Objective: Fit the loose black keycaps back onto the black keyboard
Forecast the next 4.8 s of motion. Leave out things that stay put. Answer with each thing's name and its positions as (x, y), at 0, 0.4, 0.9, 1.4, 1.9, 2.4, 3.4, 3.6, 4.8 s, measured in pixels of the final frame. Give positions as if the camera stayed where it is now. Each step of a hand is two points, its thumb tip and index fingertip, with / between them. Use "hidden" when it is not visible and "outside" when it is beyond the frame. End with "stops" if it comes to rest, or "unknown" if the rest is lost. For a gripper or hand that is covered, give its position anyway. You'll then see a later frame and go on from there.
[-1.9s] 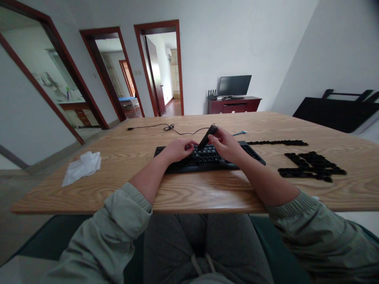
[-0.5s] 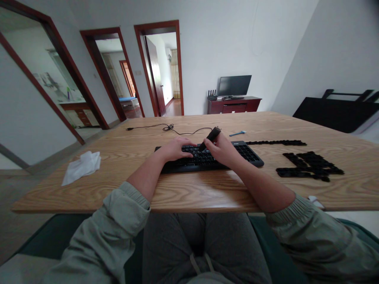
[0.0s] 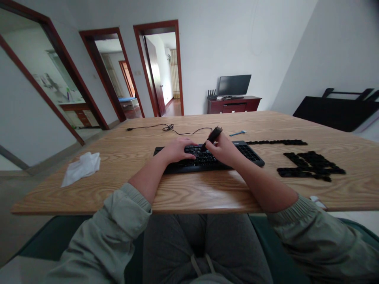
black stick-shaped keycap puller tool: (212, 137) (212, 137) (209, 138) (211, 139) (214, 141) (209, 139) (211, 143) (212, 143) (200, 137)
left hand: (195, 158)/(198, 146) (194, 156)/(199, 146) (194, 157)/(197, 146) (196, 158)/(199, 145) (195, 155)/(200, 147) (193, 155)/(197, 146) (197, 157)/(200, 148) (203, 157)/(205, 151) (199, 144)/(195, 143)
right hand: (205, 142)/(208, 141) (204, 142)/(208, 143) (201, 144)/(203, 143) (204, 146)/(206, 144) (207, 150)/(207, 147) (202, 143)/(205, 144) (205, 153)/(203, 148) (207, 152)/(202, 147) (202, 160)/(194, 157)

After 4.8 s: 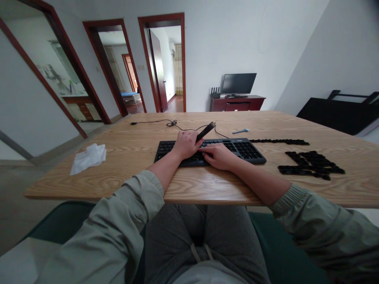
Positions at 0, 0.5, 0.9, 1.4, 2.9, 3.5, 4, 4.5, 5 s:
black stick-shaped keycap puller tool: (204, 133) (200, 126) (170, 112) (172, 113) (195, 128) (208, 130) (207, 133) stops
left hand: (203, 139)/(199, 138) (198, 133)/(194, 134) (176, 119)/(175, 122) (179, 119)/(176, 122) (196, 134)/(191, 135) (202, 147)/(201, 138) (194, 151)/(194, 151) (194, 152)/(194, 153) (191, 151)/(194, 152)
right hand: (205, 155)/(197, 152) (204, 154)/(196, 146) (202, 153)/(198, 151) (271, 138)/(269, 139) (197, 132)/(197, 129) (204, 129)/(208, 136) (203, 135)/(204, 137) (204, 139)/(204, 139) (203, 138)/(206, 140)

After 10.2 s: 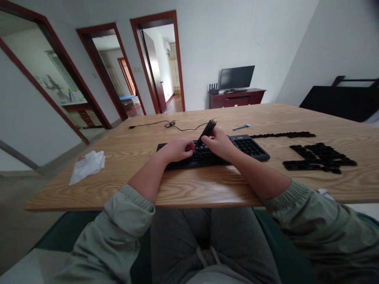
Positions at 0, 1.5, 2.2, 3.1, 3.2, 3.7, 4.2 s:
black stick-shaped keycap puller tool: (206, 133) hidden (206, 130) (200, 129) (195, 130) (192, 130) (184, 126)
left hand: (191, 152)/(192, 152) (193, 152)/(195, 152) (194, 153)/(196, 154) (201, 144)/(197, 137) (198, 141)/(196, 137) (195, 138)/(191, 137) (188, 132)/(185, 133)

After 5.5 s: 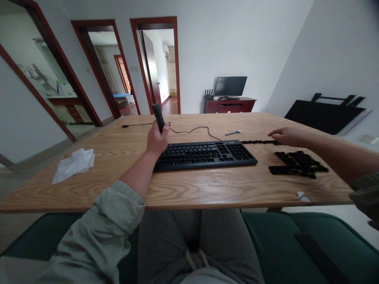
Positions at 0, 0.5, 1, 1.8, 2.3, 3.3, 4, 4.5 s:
black stick-shaped keycap puller tool: (159, 118) (161, 119) (161, 119) (161, 119) (167, 121) (193, 133) (194, 135) (193, 138)
black keycap: hidden hidden hidden (272, 144) (245, 144) (176, 144) (174, 143) (173, 147)
left hand: (167, 123)/(165, 126) (168, 125)/(166, 128) (168, 126)/(167, 128) (168, 126)/(166, 129) (172, 127)/(170, 129) (186, 153)/(188, 146) (184, 150)/(183, 148) (181, 155)/(183, 155)

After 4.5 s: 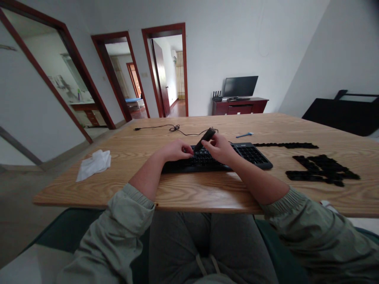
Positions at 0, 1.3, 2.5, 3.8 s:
black stick-shaped keycap puller tool: (204, 140) (208, 140) (203, 137) (191, 136)
left hand: (191, 157)/(193, 157) (191, 158)/(195, 158) (201, 153)/(194, 146) (194, 143)/(190, 144)
right hand: (201, 142)/(204, 145) (205, 145)/(205, 146) (201, 142)/(197, 142) (196, 158)/(192, 159)

